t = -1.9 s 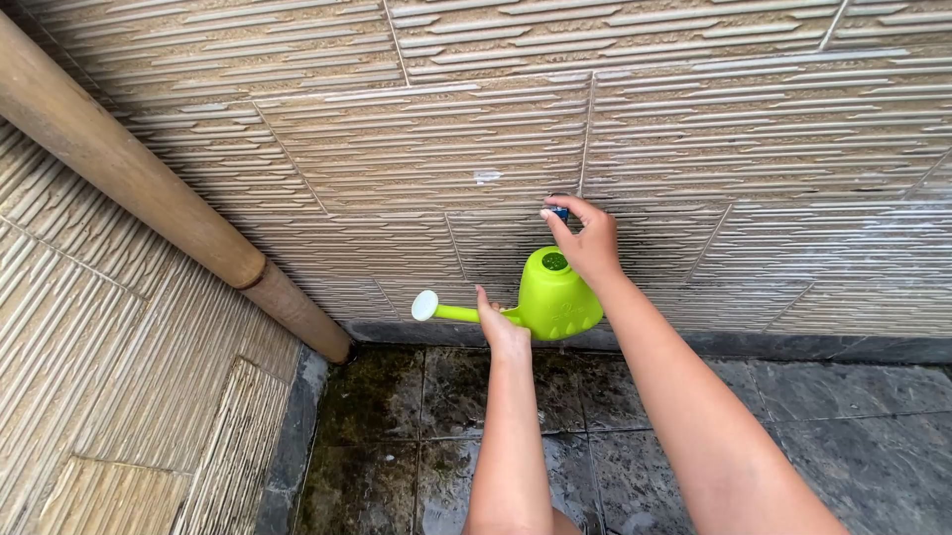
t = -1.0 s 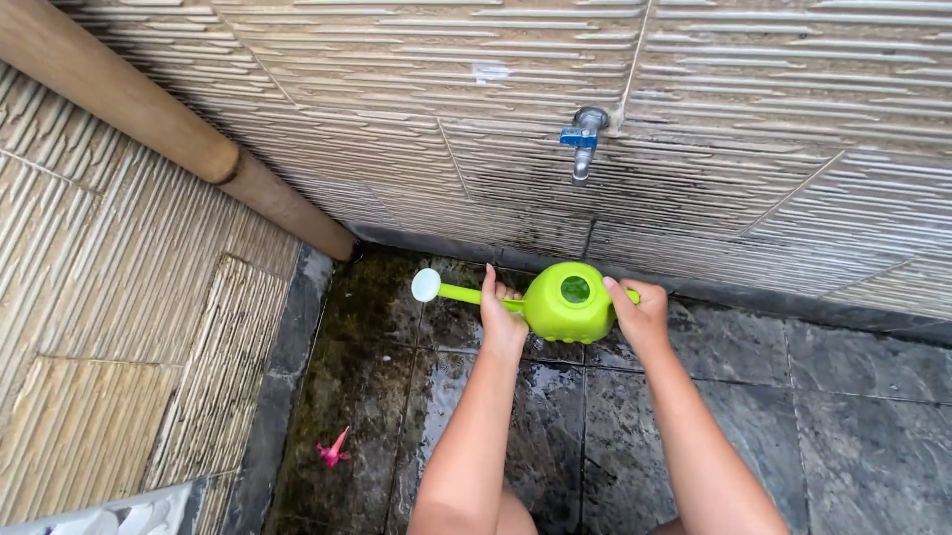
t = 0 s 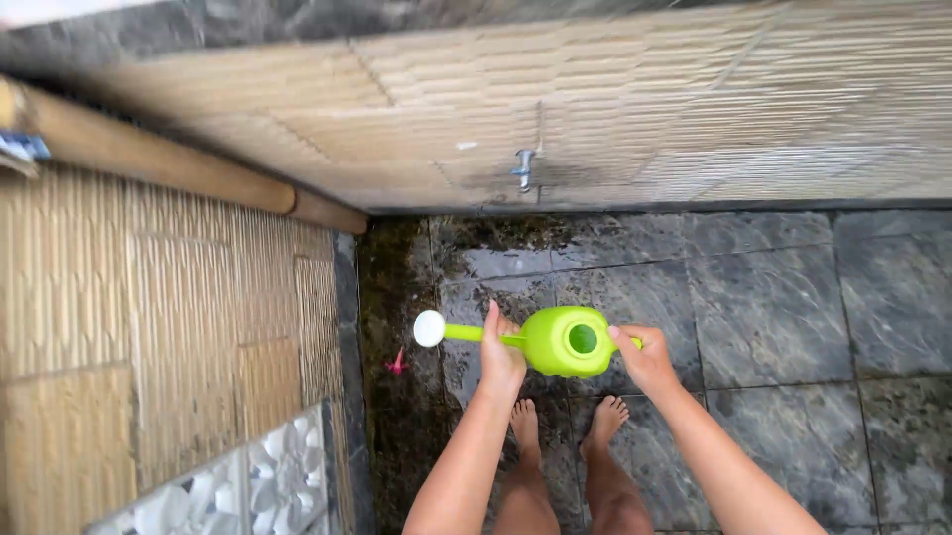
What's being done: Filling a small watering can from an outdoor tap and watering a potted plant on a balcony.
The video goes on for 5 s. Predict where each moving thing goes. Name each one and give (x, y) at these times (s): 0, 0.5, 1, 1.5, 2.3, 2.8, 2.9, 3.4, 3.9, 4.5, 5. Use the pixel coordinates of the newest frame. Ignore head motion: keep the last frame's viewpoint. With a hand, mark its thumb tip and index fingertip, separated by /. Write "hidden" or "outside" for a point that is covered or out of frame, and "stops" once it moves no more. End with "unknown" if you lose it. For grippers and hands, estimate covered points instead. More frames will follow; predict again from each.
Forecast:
lime green watering can: (567, 342) (731, 428) outside outside outside hidden hidden hidden hidden hidden hidden
left hand: (492, 302)/(499, 334) (651, 328)/(629, 371) outside outside unknown
right hand: (613, 327)/(605, 345) (819, 421)/(808, 468) outside outside outside unknown

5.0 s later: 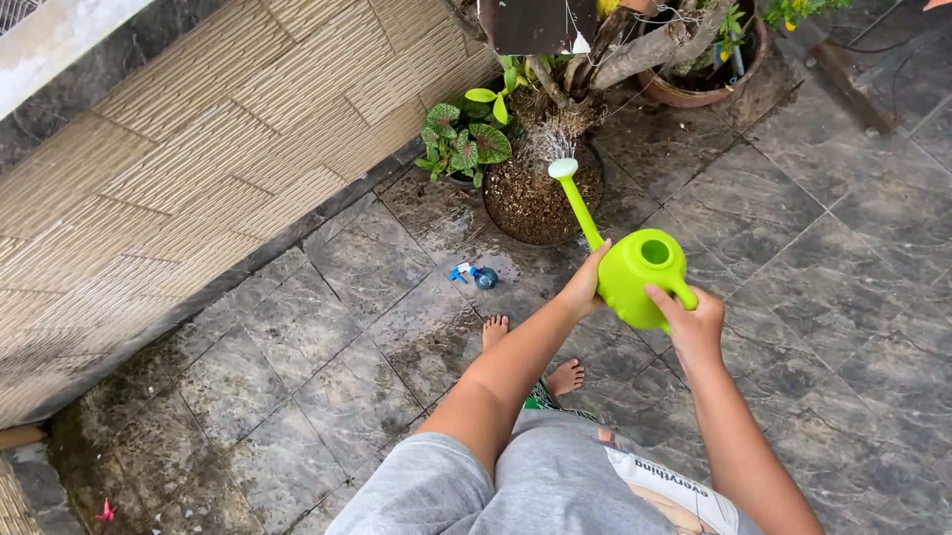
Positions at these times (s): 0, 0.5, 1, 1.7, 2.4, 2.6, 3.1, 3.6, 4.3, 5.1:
lime green watering can: (641, 278) (628, 278) (592, 267) (592, 279) (668, 298) (687, 301) (675, 290) (656, 294) (702, 291) (690, 297)
left hand: (616, 233)/(614, 254) (599, 237)/(597, 258) (563, 231)/(572, 247) (571, 262)/(564, 268) (647, 282)/(632, 290) (664, 285)/(647, 294) (653, 278)/(635, 288) (633, 284)/(618, 293) (684, 272)/(663, 285) (679, 277)/(658, 292)
right hand: (650, 285)/(672, 311) (635, 283)/(652, 305) (594, 263)/(606, 286) (586, 279)/(597, 299) (663, 298)/(681, 316) (681, 300)/(701, 318) (670, 292)/(687, 306) (652, 295)/(669, 309) (695, 288)/(710, 302) (684, 296)/(695, 308)

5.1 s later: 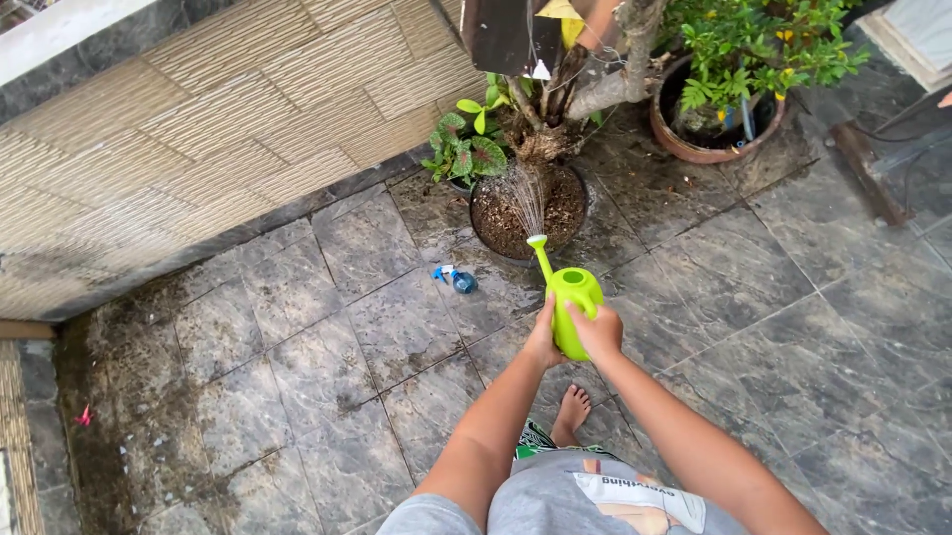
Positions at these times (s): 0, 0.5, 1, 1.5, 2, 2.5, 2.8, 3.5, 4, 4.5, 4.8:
lime green watering can: (574, 309) (612, 318) (572, 334) (588, 341) (590, 337) (536, 347) (537, 364) (572, 381) (552, 376) (529, 361) (539, 343)
left hand: (558, 284)/(553, 301) (595, 292)/(589, 308) (553, 310)/(549, 326) (568, 316)/(561, 332) (572, 312)/(563, 328) (518, 327)/(514, 338) (517, 346)/(513, 353) (555, 359)/(547, 368) (539, 351)/(534, 361) (511, 337)/(510, 348) (520, 324)/(517, 335)
right hand: (568, 306)/(579, 321) (607, 311)/(616, 330) (566, 328)/(577, 343) (581, 334)/(592, 350) (583, 330)/(595, 346) (530, 341)/(543, 356) (529, 357)/(541, 371) (568, 369)/(578, 384) (548, 363)/(560, 376) (524, 351)/(537, 362) (532, 333)/(545, 345)

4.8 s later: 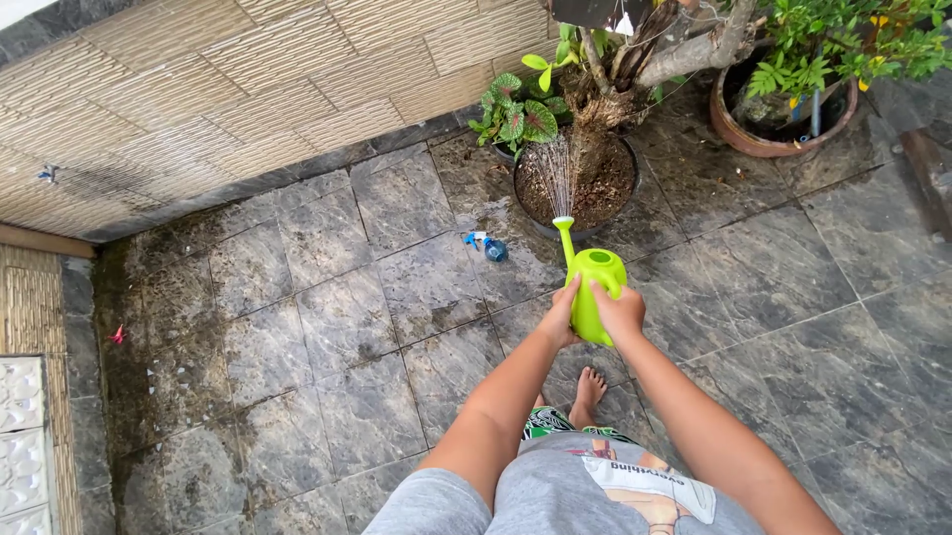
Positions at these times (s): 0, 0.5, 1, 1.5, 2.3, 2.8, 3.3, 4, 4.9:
lime green watering can: (597, 293) (615, 270) (622, 228) (639, 195) (664, 172) (653, 183) (637, 183) (637, 166) (541, 144)
left hand: (584, 268)/(572, 284) (603, 246)/(586, 260) (611, 204)/(591, 219) (630, 177)/(602, 188) (657, 154)/(624, 167) (647, 160)/(617, 178) (628, 160)/(603, 181) (631, 137)/(607, 160) (531, 111)/(527, 141)
right hand: (591, 282)/(600, 296) (611, 264)/(619, 283) (617, 222)/(626, 242) (635, 187)/(642, 209) (662, 165)/(665, 191) (648, 174)/(653, 197) (632, 173)/(637, 191) (634, 153)/(636, 174) (540, 130)/(541, 152)

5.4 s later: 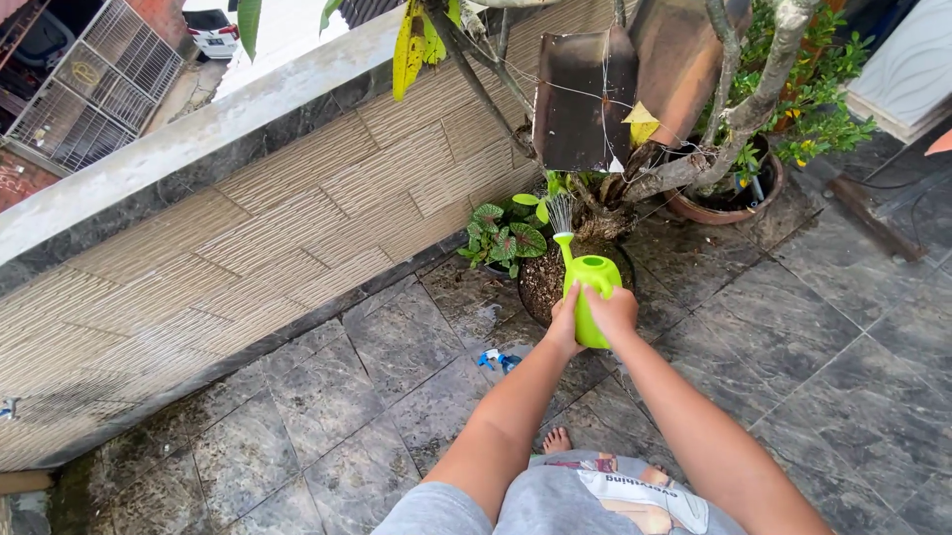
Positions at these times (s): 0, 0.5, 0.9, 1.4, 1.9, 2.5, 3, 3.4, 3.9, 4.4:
lime green watering can: (592, 297) (608, 277) (609, 290) (602, 280) (607, 276) (612, 300) (633, 287) (639, 309) (638, 293) (614, 319)
left hand: (583, 276)/(572, 296) (599, 255)/(583, 273) (600, 270)/(586, 288) (591, 258)/(577, 274) (598, 255)/(584, 270) (608, 275)/(605, 293) (628, 265)/(609, 281) (638, 286)/(618, 304) (633, 272)/(616, 288) (609, 297)/(599, 315)
right hand: (590, 286)/(595, 303) (604, 268)/(610, 285) (603, 282)/(610, 294) (598, 271)/(604, 286) (604, 271)/(608, 284) (608, 289)/(614, 303) (629, 278)/(633, 293) (634, 297)/(641, 312) (631, 287)/(638, 300) (607, 308)/(618, 322)

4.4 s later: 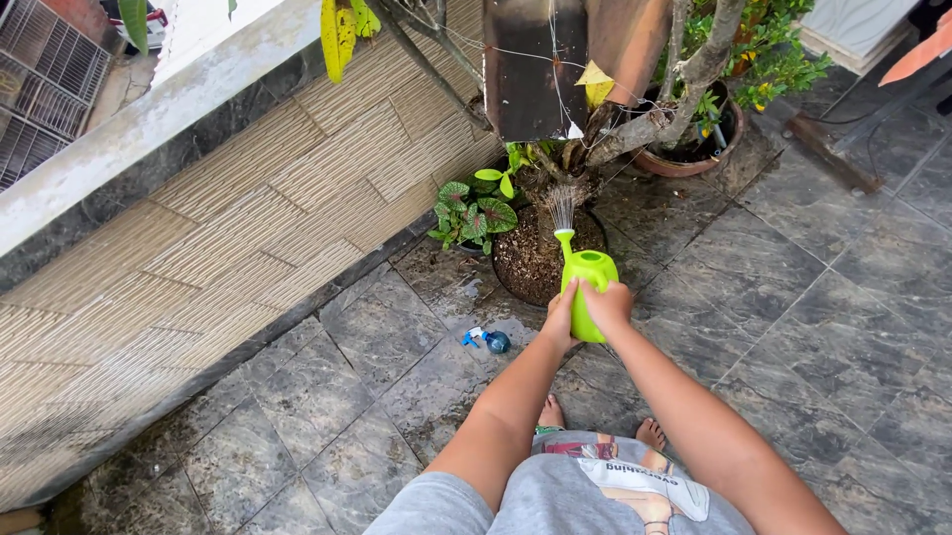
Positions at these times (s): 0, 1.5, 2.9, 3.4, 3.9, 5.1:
lime green watering can: (589, 293) (583, 264) (608, 289) (609, 275) (612, 285) (611, 271)
left hand: (581, 272)/(574, 290) (571, 248)/(567, 263) (602, 270)/(595, 287) (602, 256)/(587, 272) (603, 267)/(594, 284) (604, 251)/(591, 269)
right hand: (581, 282)/(593, 294) (575, 257)/(585, 270) (602, 277)/(613, 289) (602, 264)/(613, 275) (607, 272)/(617, 285) (606, 260)/(612, 273)

